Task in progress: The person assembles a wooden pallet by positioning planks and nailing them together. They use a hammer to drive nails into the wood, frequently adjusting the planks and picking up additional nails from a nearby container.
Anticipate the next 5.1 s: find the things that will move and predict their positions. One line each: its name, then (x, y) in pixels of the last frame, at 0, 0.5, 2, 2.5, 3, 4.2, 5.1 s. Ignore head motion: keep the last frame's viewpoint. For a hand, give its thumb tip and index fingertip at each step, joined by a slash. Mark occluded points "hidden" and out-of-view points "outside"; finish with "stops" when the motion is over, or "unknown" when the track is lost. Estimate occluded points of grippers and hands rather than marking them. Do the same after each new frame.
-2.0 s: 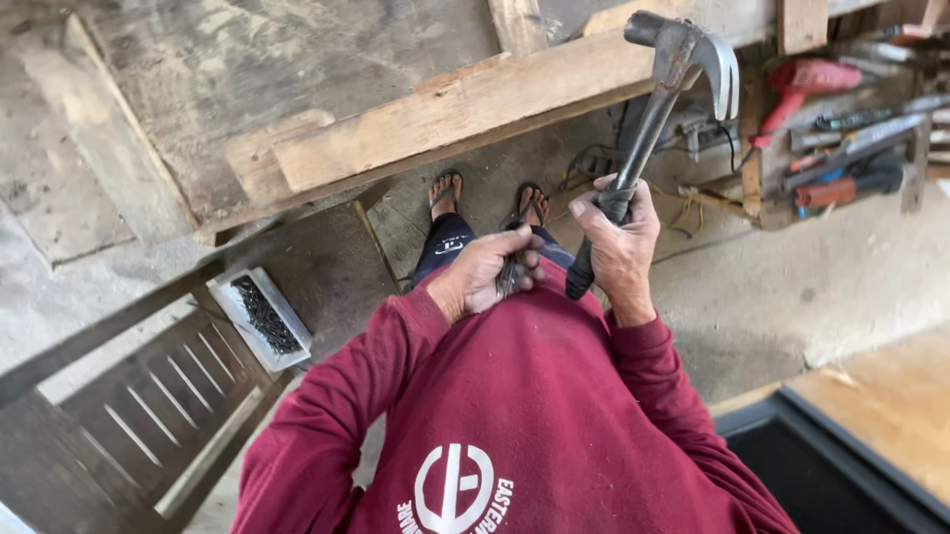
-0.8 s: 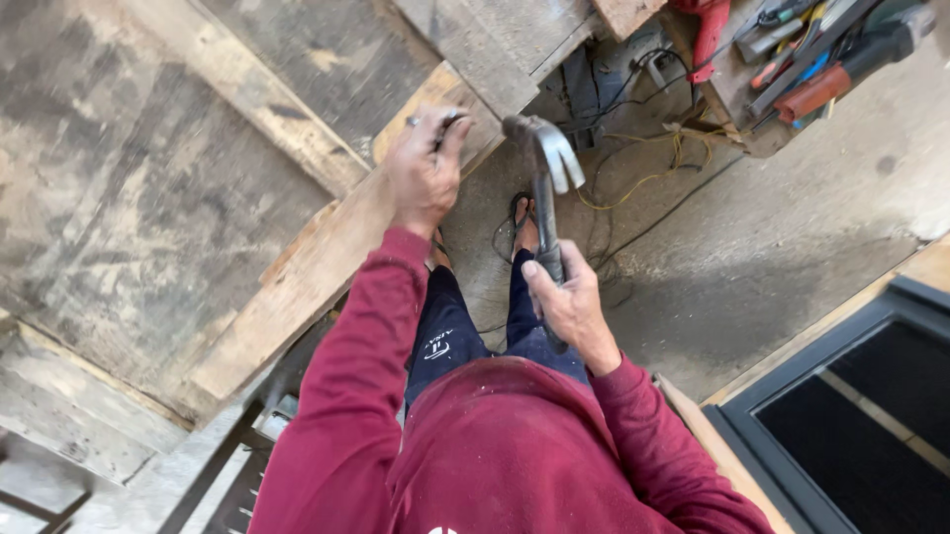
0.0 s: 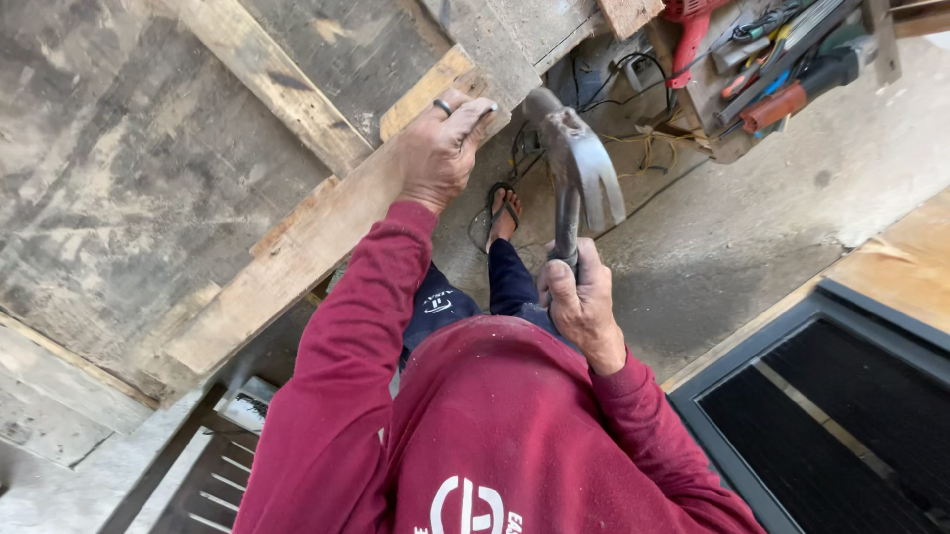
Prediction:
claw hammer with black grip: (567, 205) (534, 218) (661, 204) (547, 199) (524, 240) (420, 326) (488, 240)
bunch of dark nails: hidden hidden (408, 86) (394, 118) (389, 174) (372, 170) (371, 160)
left hand: (488, 120)/(491, 107) (486, 123)/(491, 108) (411, 83)/(410, 67) (407, 83)/(403, 84) (382, 128)/(383, 144) (394, 156)/(381, 158) (401, 147)/(396, 139)
right hand: (552, 260)/(552, 252) (541, 259)/(542, 262) (614, 280)/(595, 252) (537, 242)/(538, 247) (525, 261)/(532, 267) (409, 322)/(412, 343) (500, 286)/(499, 284)

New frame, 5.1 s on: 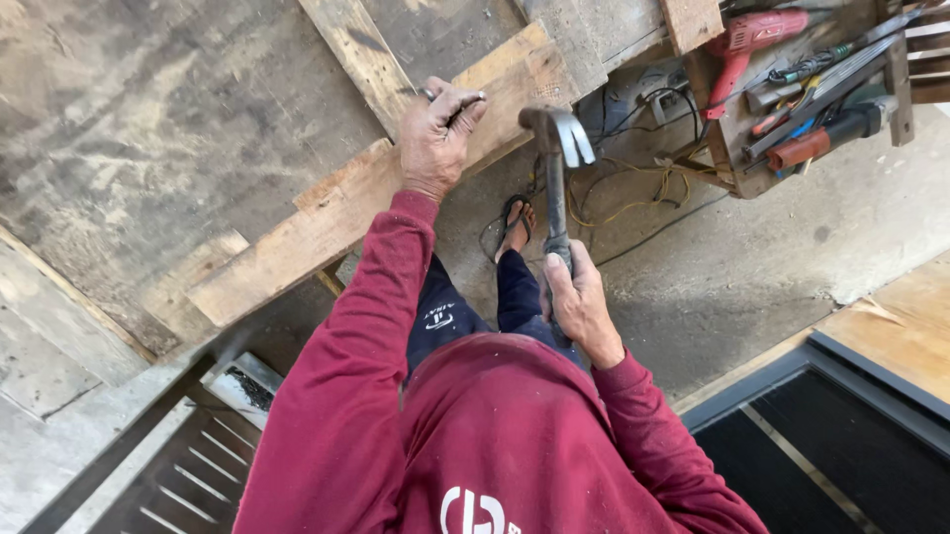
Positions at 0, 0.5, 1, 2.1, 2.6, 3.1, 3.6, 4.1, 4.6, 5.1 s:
claw hammer with black grip: (555, 203) (580, 206) (594, 179) (815, 267) (543, 187) (442, 82) (405, 61) stops
bunch of dark nails: (453, 114) (437, 104) (421, 95) (423, 80) hidden hidden hidden hidden hidden hidden
long pale wooden plank: (378, 190) (378, 190) (378, 190) (378, 190) (378, 190) (378, 190) (378, 190) (376, 197) (347, 223) (337, 217)
short wide wooden block: (190, 285) (190, 285) (190, 285) (190, 285) (190, 285) (190, 285) (190, 285) (202, 285) (219, 272) (213, 262)
left hand: (484, 106)/(480, 98) (493, 113)/(492, 100) (429, 84)/(427, 71) (429, 73)/(435, 68) (436, 72)/(436, 53) (306, 293)/(330, 293) (144, 372)/(151, 361) (143, 347)/(147, 323) (138, 357)/(166, 319) (198, 357)/(127, 306)
right hand: (549, 258)/(546, 259) (557, 257)/(554, 256) (597, 240)/(591, 242) (626, 260)/(600, 234) (531, 222)/(530, 241) (471, 138)/(490, 98) (373, 234)/(366, 229) (245, 337)/(241, 299) (273, 310)/(263, 297) (264, 311)/(265, 294)

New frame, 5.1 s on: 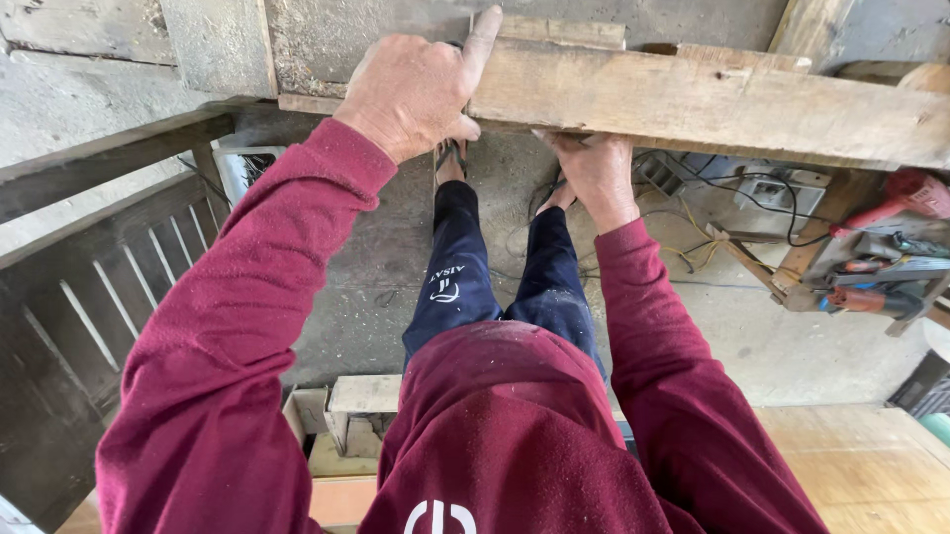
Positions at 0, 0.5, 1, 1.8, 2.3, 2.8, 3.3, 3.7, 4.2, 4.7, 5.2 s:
claw hammer with black grip: outside outside outside outside outside outside outside outside outside outside (755, 179)
bunch of dark nails: hidden hidden (444, 127) (442, 122) (443, 120) (441, 124) (444, 122) (590, 104) (794, 79) (896, 81) (673, 161)
long pale wooden plank: (710, 104) (704, 100) (696, 98) (716, 107) (732, 109) (727, 104) (728, 101) (759, 95) stops
left hand: (477, 139)/(484, 5) (483, 142)/(464, 30) (479, 115)/(476, 111) (479, 110)/(478, 112) (479, 108)/(479, 109) (477, 108)/(476, 108) (476, 110)/(476, 110) (455, 106)/(474, 115) (798, 34)/(824, 3) (897, 35)/(916, 35) (678, 123)/(666, 138)
right hand: (541, 138)/(560, 121) (546, 132)/(561, 119) (552, 127)/(562, 118) (559, 137)/(582, 112) (588, 128)/(594, 111) (589, 126)/(590, 110) (591, 125)/(592, 114) (585, 140)/(597, 131) (894, 83)/(931, 44) outside (759, 257)/(742, 237)

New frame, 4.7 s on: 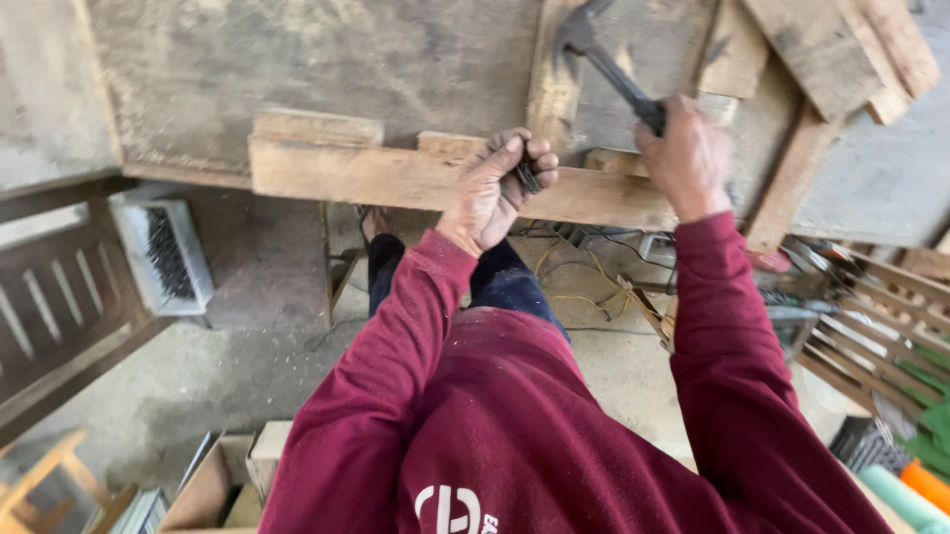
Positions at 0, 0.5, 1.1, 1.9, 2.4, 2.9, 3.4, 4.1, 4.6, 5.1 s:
claw hammer with black grip: (626, 86) (441, 248) (391, 256) (374, 263) (383, 258) (345, 246) (355, 233) (366, 239) (350, 237) (314, 252)
bunch of dark nails: (525, 172) (332, 236) (313, 161) (267, 114) (254, 104) (239, 95) (221, 117) (197, 149) (198, 173) (226, 180)
left hand: (514, 140)/(527, 140) (325, 209)/(326, 219) (334, 162)/(337, 149) (288, 100)/(296, 85) (259, 90)/(257, 80) (246, 82)/(255, 83) (236, 80)/(231, 56) (190, 119)/(184, 127) (218, 154)/(218, 155) (252, 161)/(240, 150)
right hand: (641, 129)/(666, 112) (430, 308)/(435, 291) (375, 300)/(382, 303) (352, 309)/(364, 310) (340, 296)/(357, 300) (351, 279)/(360, 284) (357, 272)/(364, 285) (369, 294)/(382, 297) (357, 282)/(373, 286) (320, 303)/(338, 307)

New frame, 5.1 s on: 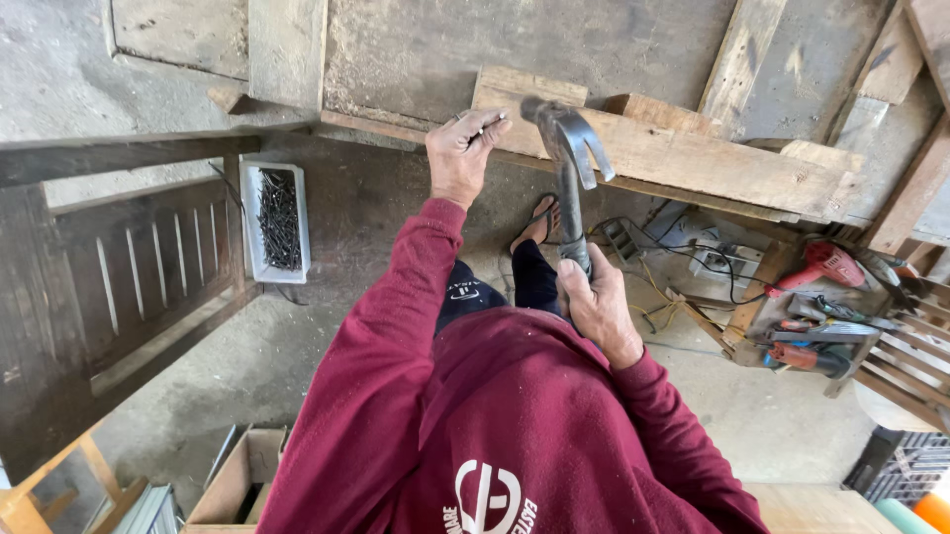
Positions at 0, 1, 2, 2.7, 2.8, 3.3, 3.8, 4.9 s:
claw hammer with black grip: (572, 211) (604, 203) (578, 207) (726, 218) (812, 236) (905, 204) (869, 244) (869, 244)
short orange-brown wooden block: (668, 114) (668, 114) (668, 114) (668, 114) (668, 114) (668, 114) (668, 114) (678, 161)
left hand: (507, 122)/(499, 110) (435, 76)/(446, 85) (429, 74)/(435, 77) (602, 147)/(608, 163) (673, 192)/(678, 200) (698, 212)/(683, 145) (644, 224)/(653, 124) (621, 211)/(659, 145)
right hand: (564, 260)/(565, 269) (565, 241)/(565, 241) (541, 241)/(557, 249) (710, 272)/(708, 267) (787, 275)/(797, 269) (891, 226)/(922, 220) (688, 241)/(718, 215) (660, 211)/(717, 157)

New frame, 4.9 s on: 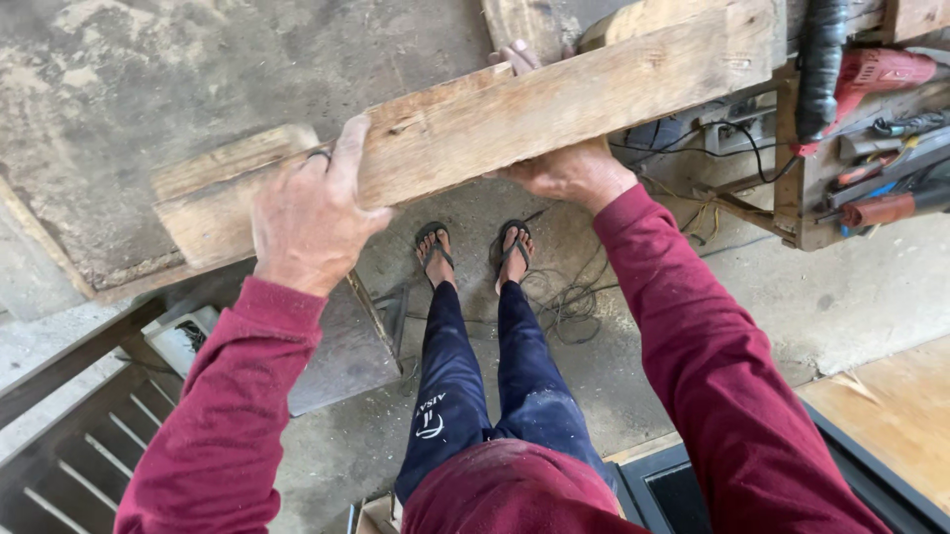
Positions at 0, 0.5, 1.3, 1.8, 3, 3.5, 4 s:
bunch of dark nails: hidden hidden (225, 158) hidden (236, 128) hidden hidden
short orange-brown wooden block: (438, 98) (430, 89) (415, 92) (415, 92) (415, 92) hidden hidden
left hand: (391, 216)/(354, 112) (407, 198)/(352, 103) (254, 126)/(240, 129) (382, 223)/(319, 108) (265, 100)/(252, 127) unknown
right hand: (482, 166)/(499, 53) (468, 170)/(506, 50) (327, 256)/(326, 202) (483, 178)/(545, 142) (335, 285)/(332, 219) (330, 248)/(341, 199) (346, 273)/(340, 226)

